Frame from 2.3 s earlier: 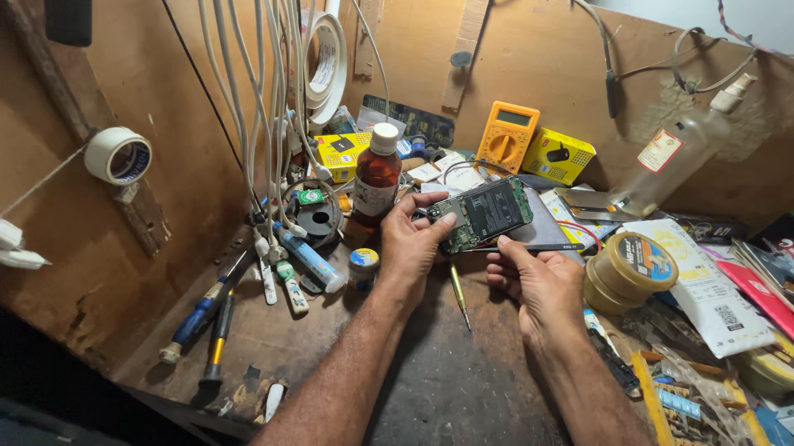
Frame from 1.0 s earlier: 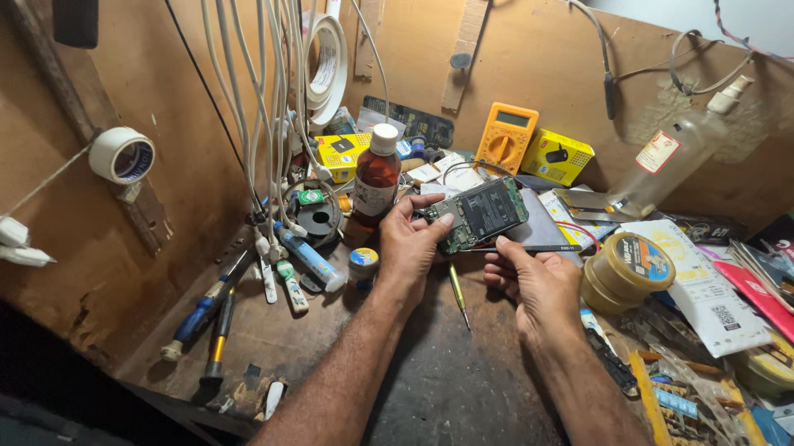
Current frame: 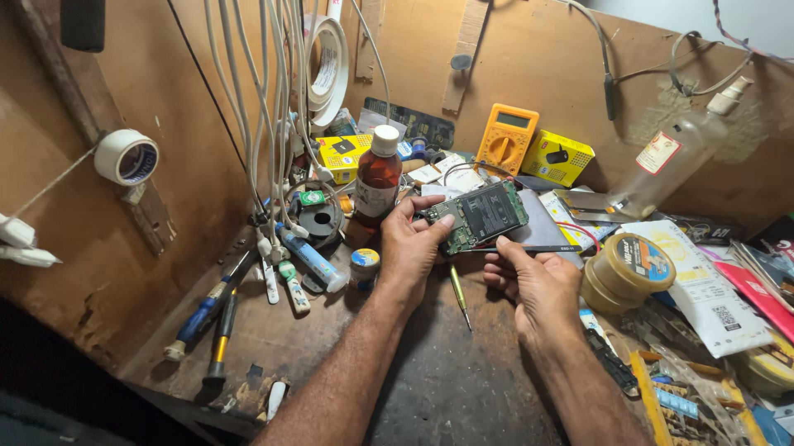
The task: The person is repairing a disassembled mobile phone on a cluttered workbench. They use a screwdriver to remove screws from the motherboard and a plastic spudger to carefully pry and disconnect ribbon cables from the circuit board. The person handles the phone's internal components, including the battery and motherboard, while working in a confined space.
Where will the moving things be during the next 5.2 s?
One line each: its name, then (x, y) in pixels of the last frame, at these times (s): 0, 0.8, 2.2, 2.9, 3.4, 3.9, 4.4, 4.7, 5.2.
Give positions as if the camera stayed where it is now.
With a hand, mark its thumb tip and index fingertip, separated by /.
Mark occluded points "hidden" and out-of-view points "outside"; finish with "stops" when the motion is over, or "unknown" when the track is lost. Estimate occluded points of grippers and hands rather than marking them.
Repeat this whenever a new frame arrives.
black tweezers: (525, 249) (524, 250) (522, 251) (530, 248) (531, 246) (536, 241) (485, 242) (437, 256) (433, 274)
right hand: (505, 240)/(501, 251) (505, 240)/(501, 251) (501, 242)/(499, 252) (503, 241)/(500, 251) (503, 239)/(500, 251) (508, 235)/(503, 244) (484, 260)/(489, 249) (469, 285)/(465, 245) (473, 287)/(461, 247)

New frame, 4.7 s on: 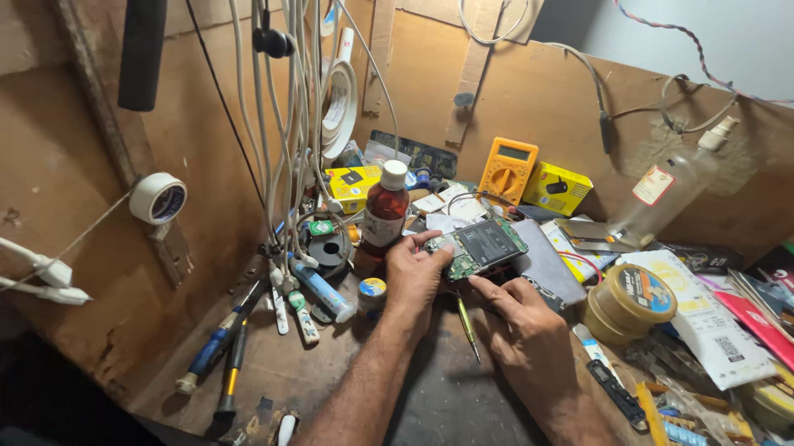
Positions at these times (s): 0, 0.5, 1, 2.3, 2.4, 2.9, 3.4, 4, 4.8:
opened mobile phone with exposed battery: (476, 248) (478, 248) (477, 248) (475, 253) (478, 253) (486, 237) (491, 223) (479, 282) (494, 296)
black tweezers: (457, 294) (454, 310) (454, 310) (454, 310) (454, 310) (587, 271) hidden hidden hidden
left hand: (450, 248)/(441, 232) (452, 249)/(441, 233) (450, 251)/(439, 234) (452, 252)/(442, 235) (452, 254)/(444, 238) (457, 238)/(448, 220) (464, 230)/(452, 201) (488, 245)/(484, 236) (498, 276)/(498, 235)
right hand: (479, 315)/(474, 276) (482, 317)/(470, 277) (484, 314)/(468, 276) (471, 306)/(461, 265) (468, 302)/(466, 266) (560, 260)/(571, 260) (512, 305)/(516, 296) (517, 274)/(496, 289) (523, 251)/(515, 263)

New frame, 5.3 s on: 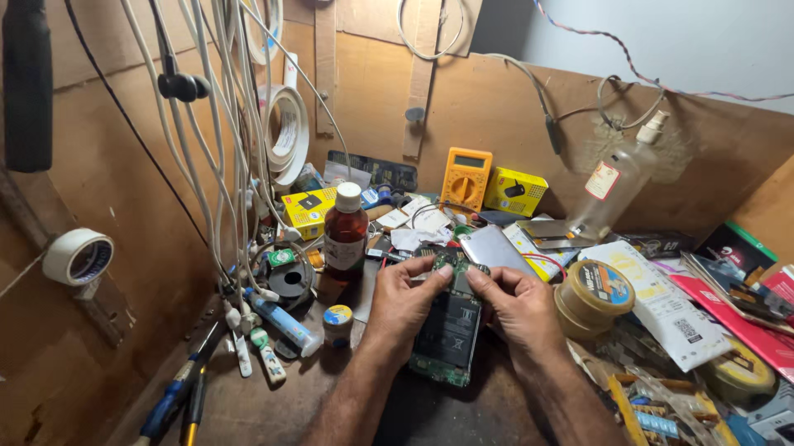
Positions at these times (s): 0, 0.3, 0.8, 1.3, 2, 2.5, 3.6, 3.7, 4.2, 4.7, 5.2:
black motherboard cover plate: (497, 305) (497, 305) (507, 305) (490, 267) (457, 278) (458, 280) (457, 279) stops
left hand: (449, 271)/(443, 258) (440, 266)/(447, 268) (449, 290)/(452, 274) (448, 302)/(454, 275) (451, 305)/(461, 273) (453, 305)/(465, 274) (448, 280)/(456, 274) (447, 279)/(455, 273) (443, 278)/(452, 274) (444, 277)/(453, 272) (447, 283)/(450, 275)
right hand: (473, 274)/(475, 289) (522, 272)/(529, 268) (502, 323)/(523, 292) (509, 268)/(511, 265) (480, 270)/(479, 267) (478, 269)/(477, 267) (484, 279)/(480, 269) (482, 285)/(477, 267) (482, 303)/(470, 264) (479, 305)/(471, 267) (483, 284)/(473, 267)

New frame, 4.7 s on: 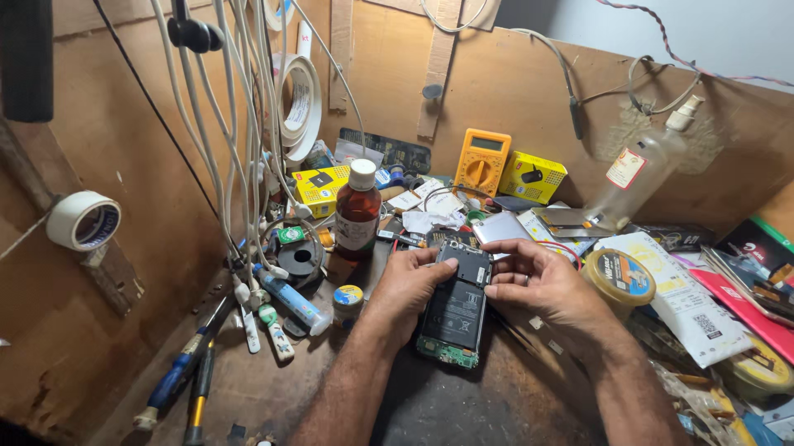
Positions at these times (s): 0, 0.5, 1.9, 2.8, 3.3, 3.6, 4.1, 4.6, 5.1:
left hand: (455, 262)/(464, 258) (458, 269)/(461, 261) (460, 261)/(464, 259) (465, 264)/(475, 269) (465, 266)/(475, 265) (464, 246)/(468, 255) (452, 243)/(459, 245) (450, 241)/(456, 241) (436, 236)/(443, 241)
right hand: (491, 291)/(484, 253) (496, 270)/(485, 253) (482, 259)/(478, 263) (486, 264)/(483, 262) (485, 262)/(480, 259) (480, 255)/(478, 252) (489, 251)/(490, 254) (491, 253)/(486, 255) (475, 271)/(474, 267)

